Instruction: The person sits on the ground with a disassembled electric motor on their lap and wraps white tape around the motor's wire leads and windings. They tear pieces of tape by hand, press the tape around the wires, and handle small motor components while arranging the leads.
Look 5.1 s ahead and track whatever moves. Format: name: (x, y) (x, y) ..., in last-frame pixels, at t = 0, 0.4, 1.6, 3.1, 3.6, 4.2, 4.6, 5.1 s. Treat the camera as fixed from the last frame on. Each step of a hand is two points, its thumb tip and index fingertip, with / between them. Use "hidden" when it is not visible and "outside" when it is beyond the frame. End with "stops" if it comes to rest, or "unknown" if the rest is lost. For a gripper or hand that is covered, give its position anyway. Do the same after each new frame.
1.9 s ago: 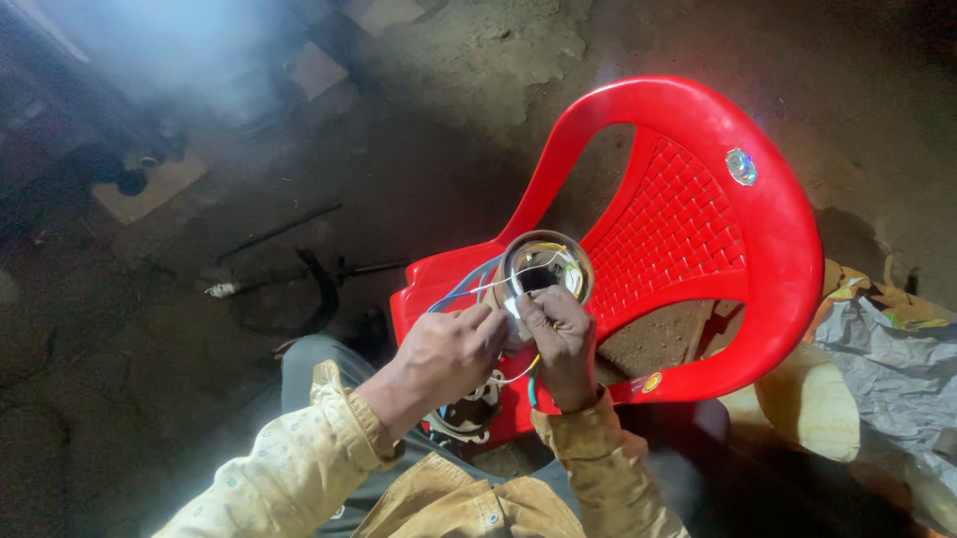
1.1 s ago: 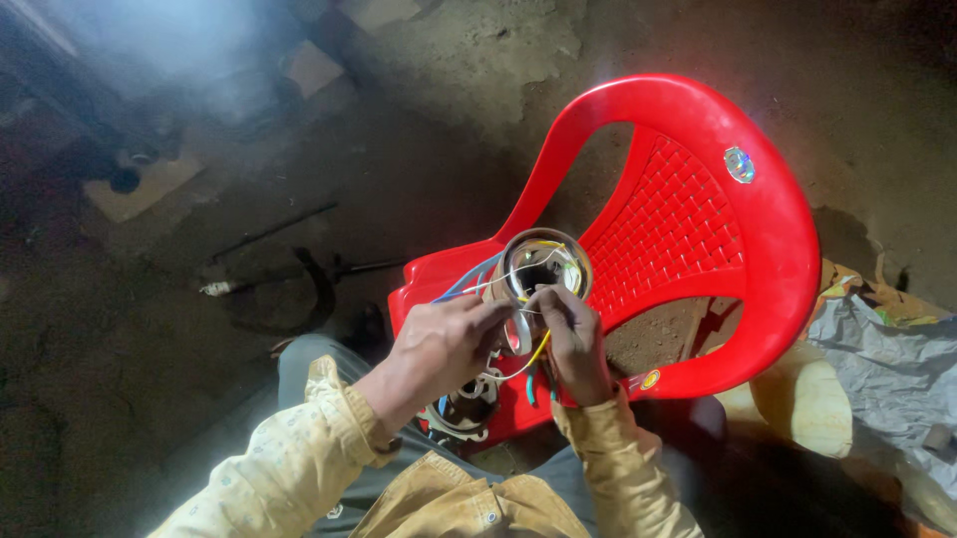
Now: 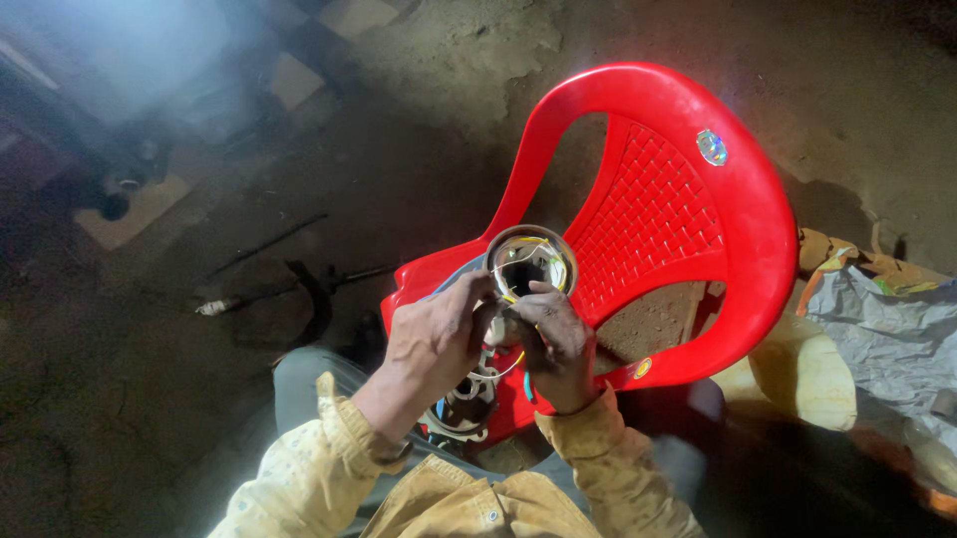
white tape roll: (498, 329) (499, 332) (489, 310) (511, 345) (493, 341) (489, 342) (476, 315) (473, 308)
motor wire leads: (502, 300) (502, 301) (507, 328) (509, 330) (499, 329) stops
left hand: (493, 315)/(487, 277) (490, 312)/(488, 273) (497, 303)/(478, 307) (493, 374)/(504, 319) (497, 366)/(479, 312) (495, 370)/(473, 309) (483, 317)/(472, 307) (486, 325)/(472, 317)
right hand: (509, 323)/(511, 310) (513, 317)/(509, 305) (515, 328)/(515, 318) (509, 346)/(514, 323) (517, 341)/(505, 317) (511, 343)/(503, 321) (496, 340)/(503, 330) (499, 345)/(505, 339)

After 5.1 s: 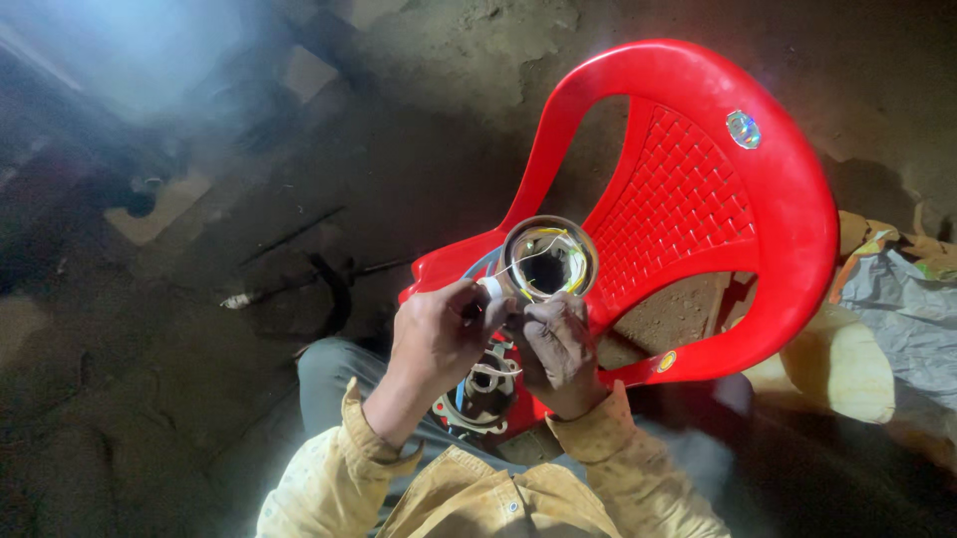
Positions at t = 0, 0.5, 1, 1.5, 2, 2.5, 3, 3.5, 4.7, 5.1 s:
white tape roll: (487, 294) (514, 320) (516, 348) (497, 330) (494, 307) (480, 301) (485, 302) (503, 357) (500, 353) (478, 312)
motor wire leads: (511, 318) (523, 318) (508, 318) (503, 317) (503, 330) (504, 326) (506, 324) (496, 325) (499, 328) (501, 336)
left hand: (501, 311)/(487, 303) (509, 352)/(500, 321) (497, 383)/(493, 335) (503, 356)/(475, 296) (486, 302)/(462, 311) (488, 314)/(471, 323) (497, 327)/(472, 328) (491, 375)/(489, 350) (489, 393)/(476, 323) (482, 314)/(458, 335)
right hand: (514, 332)/(520, 326) (510, 340)/(507, 324) (506, 346)/(513, 314) (522, 331)/(510, 307) (510, 350)/(508, 326) (495, 357)/(508, 324) (505, 347)/(504, 325) (497, 355)/(506, 322) (513, 346)/(502, 309) (499, 370)/(509, 337)

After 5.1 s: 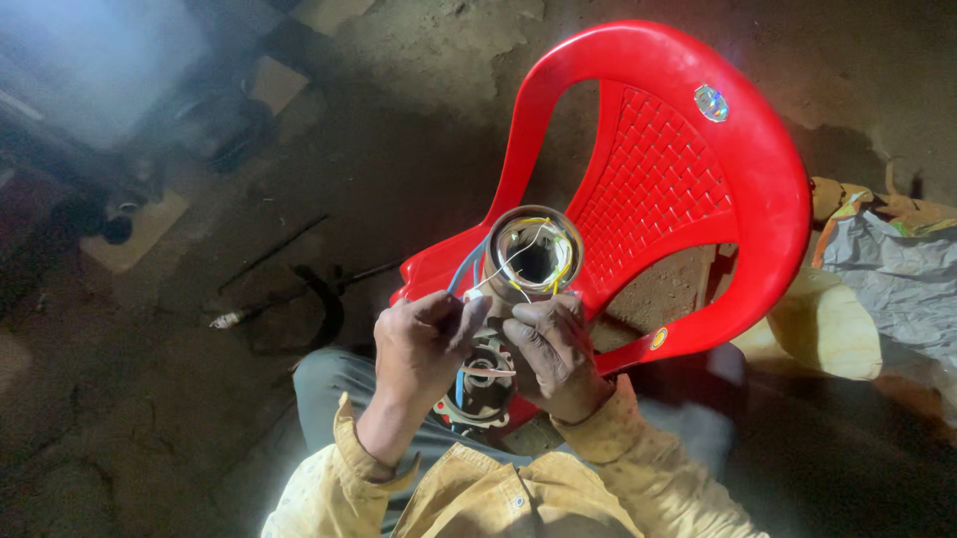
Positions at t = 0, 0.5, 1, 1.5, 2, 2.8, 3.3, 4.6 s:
white tape roll: (474, 302) (502, 349) (465, 306) (498, 351) (482, 306) (483, 305) (508, 342) (501, 353)
motor wire leads: (499, 323) (487, 323) (487, 330) (487, 325) (500, 333) (512, 328) (512, 328) (511, 341)
left hand: (478, 304)/(456, 327) (481, 369)/(481, 341) (476, 313)/(472, 326) (484, 367)/(487, 346) (493, 319)/(485, 328) (494, 331)/(477, 328) (509, 380)/(492, 315) (494, 369)/(496, 355)
right hand: (500, 358)/(507, 323) (492, 349)/(496, 310) (497, 348)/(498, 324) (496, 363)/(495, 311) (514, 351)/(513, 321) (521, 367)/(523, 332) (532, 339)/(521, 311) (519, 371)/(512, 339)

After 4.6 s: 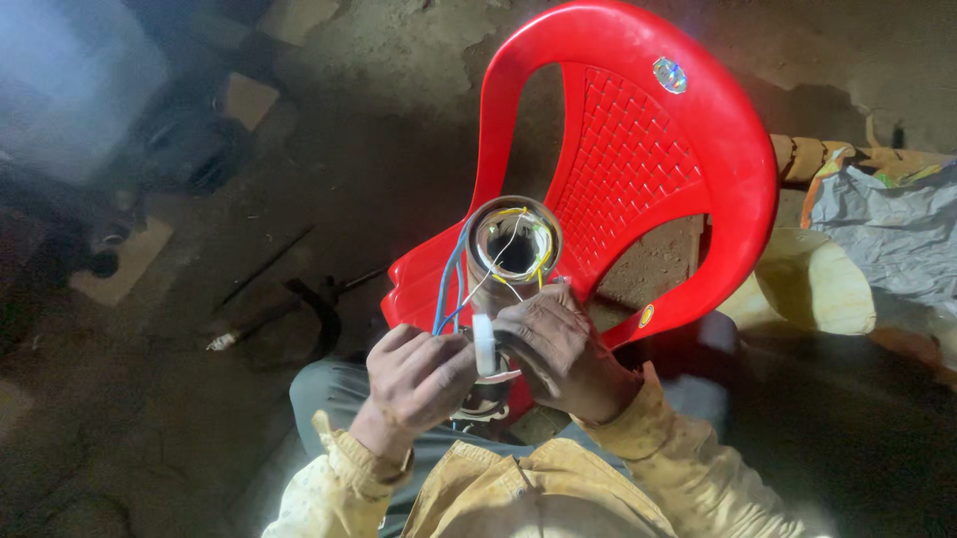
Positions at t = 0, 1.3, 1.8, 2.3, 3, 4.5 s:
white tape roll: (484, 344) (474, 309) (490, 361) (478, 332) (464, 306) (498, 348)
left hand: (479, 360)/(479, 345) (474, 332)/(450, 305) (479, 361)/(468, 334) (456, 325)/(435, 301) (481, 333)/(459, 333) (472, 361)/(478, 323)
right hand: (505, 360)/(494, 328) (527, 346)/(505, 316) (508, 343)/(487, 315) (526, 346)/(497, 327) (534, 345)/(508, 319) (524, 331)/(507, 315)

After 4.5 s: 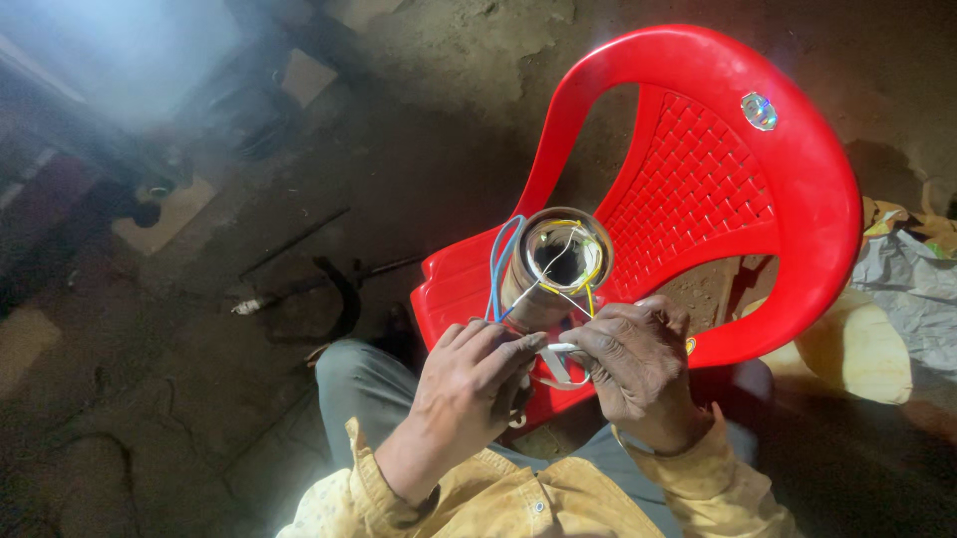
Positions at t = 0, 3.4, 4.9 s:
white tape roll: (555, 363) hidden (565, 312)
left hand: (526, 372)/(540, 335) (550, 339)/(560, 304) (546, 350)/(556, 319)
right hand: (581, 351)/(569, 332) (557, 293)/(544, 269) (561, 313)/(573, 323)

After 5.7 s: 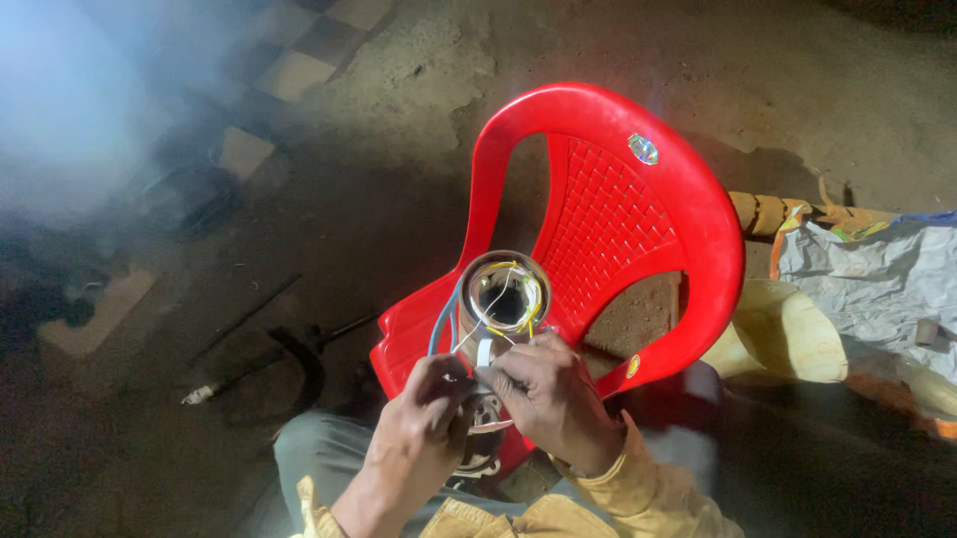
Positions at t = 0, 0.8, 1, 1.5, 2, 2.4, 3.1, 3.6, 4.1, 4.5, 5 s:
white tape roll: (484, 354) (480, 362) (486, 380) (479, 352) (474, 400) (481, 365) (482, 367) (484, 346) (492, 397) (493, 343) (482, 383)
left hand: (469, 404)/(472, 387) (460, 413)/(465, 384) (455, 413)/(461, 386) (471, 404)/(473, 384) (462, 398)/(468, 386) (475, 400)/(474, 370) (471, 394)/(472, 367) (470, 395)/(475, 377) stops
right hand: (484, 376)/(501, 384) (474, 372)/(498, 387) (483, 362)/(498, 372) (471, 368)/(491, 375) (489, 429)/(478, 386) (476, 352)/(498, 363) (480, 346)/(498, 368) (473, 383)/(479, 352) (500, 356)/(505, 354) (482, 366)/(493, 364) (486, 420)/(488, 381)

